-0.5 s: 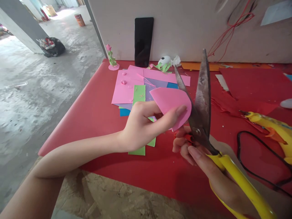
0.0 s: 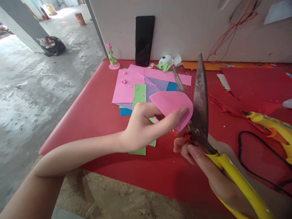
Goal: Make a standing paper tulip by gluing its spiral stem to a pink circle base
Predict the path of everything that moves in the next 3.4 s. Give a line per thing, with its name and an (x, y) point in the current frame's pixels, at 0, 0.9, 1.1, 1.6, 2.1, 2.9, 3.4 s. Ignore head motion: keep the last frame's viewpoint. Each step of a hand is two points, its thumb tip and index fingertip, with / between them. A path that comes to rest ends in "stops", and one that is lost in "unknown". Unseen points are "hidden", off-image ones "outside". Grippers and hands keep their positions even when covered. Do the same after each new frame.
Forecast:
scissors with yellow and red handles: (205, 143) (206, 143) (207, 137) (205, 141) stops

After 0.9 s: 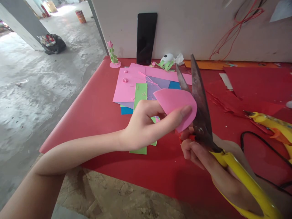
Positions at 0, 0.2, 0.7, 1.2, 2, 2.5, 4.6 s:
scissors with yellow and red handles: (209, 143) (210, 137) (208, 141) (208, 141) (209, 141) (208, 140) hidden
right hand: (187, 138)/(176, 141) (188, 138)/(177, 137) (184, 139)/(173, 136) (186, 136)/(177, 139) (186, 140)/(174, 137) (185, 135)/(174, 137) unknown

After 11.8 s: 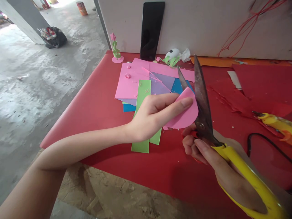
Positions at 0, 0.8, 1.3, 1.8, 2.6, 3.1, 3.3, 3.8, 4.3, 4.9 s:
pink paper circle: (184, 110) (183, 110) (185, 111) (188, 109) (184, 119) (183, 127) (180, 124) (175, 125) (173, 127) (174, 129)
scissors with yellow and red handles: (209, 137) (208, 136) (215, 132) (222, 127) (231, 106) (227, 107) (221, 107) (207, 112) stops
left hand: (195, 97)/(173, 121) (195, 95)/(165, 118) (196, 97)/(165, 121) (201, 99)/(182, 120) (192, 113)/(180, 128) (194, 118)/(175, 131) (192, 115)/(175, 121) (184, 133)/(165, 129) (179, 127)/(153, 132) (176, 130)/(158, 135)

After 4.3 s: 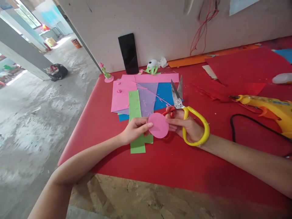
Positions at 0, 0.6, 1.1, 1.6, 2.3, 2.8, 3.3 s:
pink paper circle: (158, 125) (160, 127) (158, 131) (159, 136) (137, 119) (140, 118) (144, 121)
scissors with yellow and red handles: (182, 108) (182, 108) (179, 108) (180, 110) (181, 128) (182, 140) (184, 141)
left hand: (158, 124)/(145, 134) (159, 128)/(150, 135) (163, 130)/(161, 136) (166, 137)/(158, 144) (144, 111)/(149, 118) (145, 112)/(148, 118) (147, 116)/(152, 127)
right hand: (164, 119)/(169, 112) (165, 117)/(169, 111) (163, 121)/(168, 114) (165, 126)/(168, 118) unknown

